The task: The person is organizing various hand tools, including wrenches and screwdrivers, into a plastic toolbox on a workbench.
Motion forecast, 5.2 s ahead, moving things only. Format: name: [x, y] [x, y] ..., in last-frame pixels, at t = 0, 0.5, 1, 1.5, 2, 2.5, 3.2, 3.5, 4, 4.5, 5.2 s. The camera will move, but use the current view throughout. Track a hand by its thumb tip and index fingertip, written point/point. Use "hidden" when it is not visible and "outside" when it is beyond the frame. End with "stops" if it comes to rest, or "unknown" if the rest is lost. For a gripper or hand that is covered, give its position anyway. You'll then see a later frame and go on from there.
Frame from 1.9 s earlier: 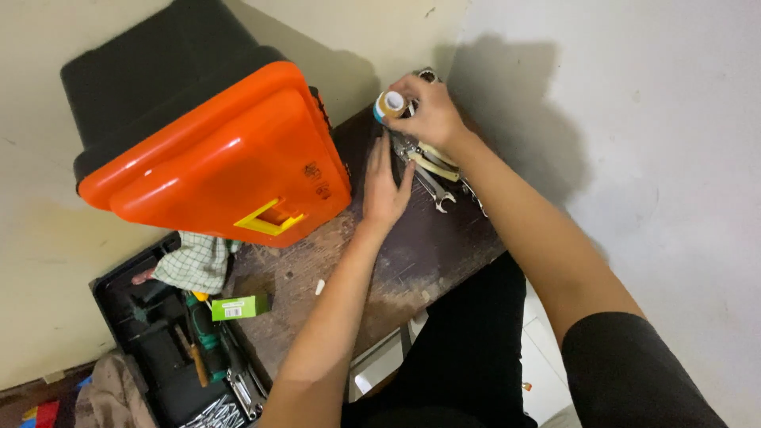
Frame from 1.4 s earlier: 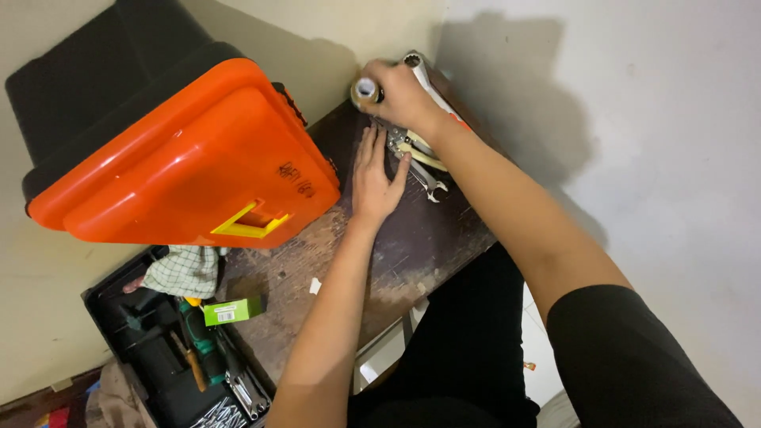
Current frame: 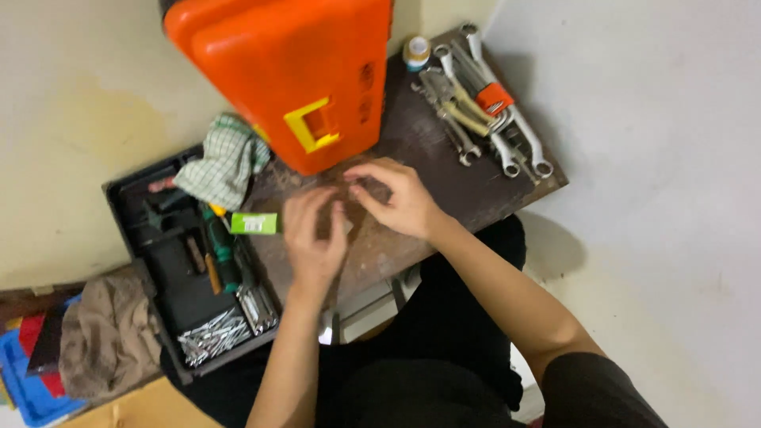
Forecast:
small green carton: [256, 224] [256, 224] [341, 222] [456, 102] [460, 37] [454, 45] stops
orange and black toolbox: [291, 65] [291, 65] [291, 65] [291, 65] [291, 65] [291, 65] [291, 65] [291, 65] [331, 39] [362, 93] [362, 93]
left hand: [342, 203]/[337, 190] [248, 248]/[241, 232] [338, 231]/[316, 198] [447, 153]/[421, 107] [456, 118]/[442, 89] [467, 115]/[448, 80] [399, 160]/[389, 131] [303, 153]/[244, 127] [287, 119]/[234, 91] [287, 178]/[241, 143] [222, 297]/[195, 283]
right hand: [352, 188]/[346, 173] [269, 242]/[251, 210] [349, 213]/[338, 200] [464, 110]/[479, 76] [454, 52]/[483, 40] [449, 71]/[474, 27] [397, 126]/[399, 105] [366, 124]/[405, 65] [333, 129]/[393, 52] [320, 188]/[346, 131] [244, 293]/[222, 281]

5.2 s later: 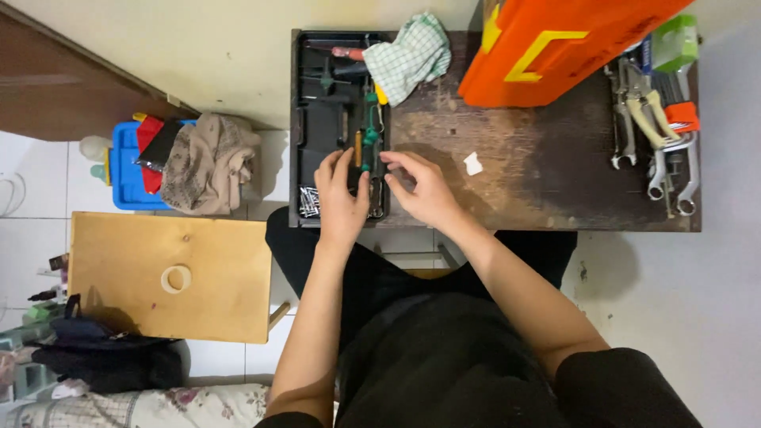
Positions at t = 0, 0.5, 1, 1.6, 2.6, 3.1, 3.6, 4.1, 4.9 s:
thin wooden-handled file: [358, 138] [357, 142] [335, 162] [362, 172] [424, 182] [475, 206] [491, 204] [496, 184] [475, 180]
green and white checked cloth: [407, 58] [407, 58] [407, 58] [407, 58] [454, 170] [497, 213] [526, 204] [503, 199] [493, 179]
left hand: [363, 172]/[352, 149] [360, 169]/[358, 150] [321, 187]/[323, 173] [369, 190]/[362, 177] [419, 209]/[420, 193] [476, 221]/[472, 217] [488, 219]/[488, 214] [504, 194]/[502, 186] [481, 190]/[475, 183]
right hand: [387, 177]/[378, 157] [374, 190]/[364, 166] [378, 181]/[367, 167] [361, 175]/[358, 167] [489, 174]/[506, 160] [522, 191]/[515, 173] [574, 192]/[567, 179] [536, 167]/[531, 161] [503, 167]/[504, 160]

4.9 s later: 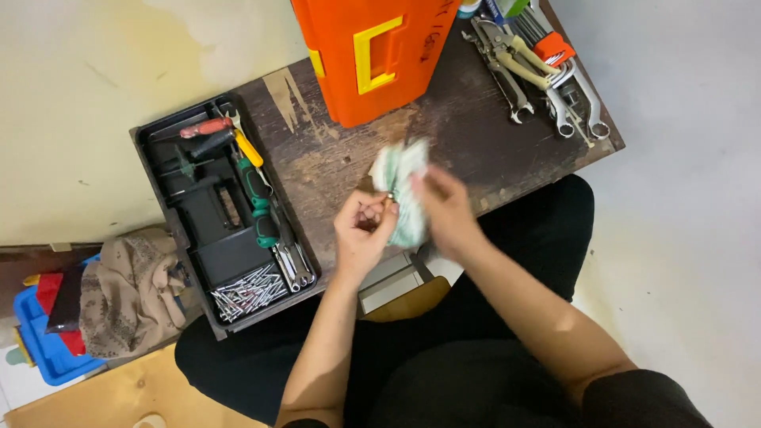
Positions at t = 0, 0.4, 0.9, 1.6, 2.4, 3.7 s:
thin wooden-handled file: [390, 196] [383, 199] [362, 199] [330, 199] [356, 208] [334, 204]
green and white checked cloth: [403, 190] [433, 156] [390, 210] [378, 235] [406, 271] [387, 247]
left hand: [397, 207]/[387, 202] [382, 210]/[378, 208] [387, 206]/[390, 195] [321, 190]/[323, 180] [356, 208]/[362, 187] [339, 199]/[339, 205]
right hand: [400, 179]/[401, 169] [465, 112]/[461, 106] [396, 198]/[383, 181] [375, 208]/[374, 210] [388, 209]/[411, 242] [370, 211]/[388, 229]

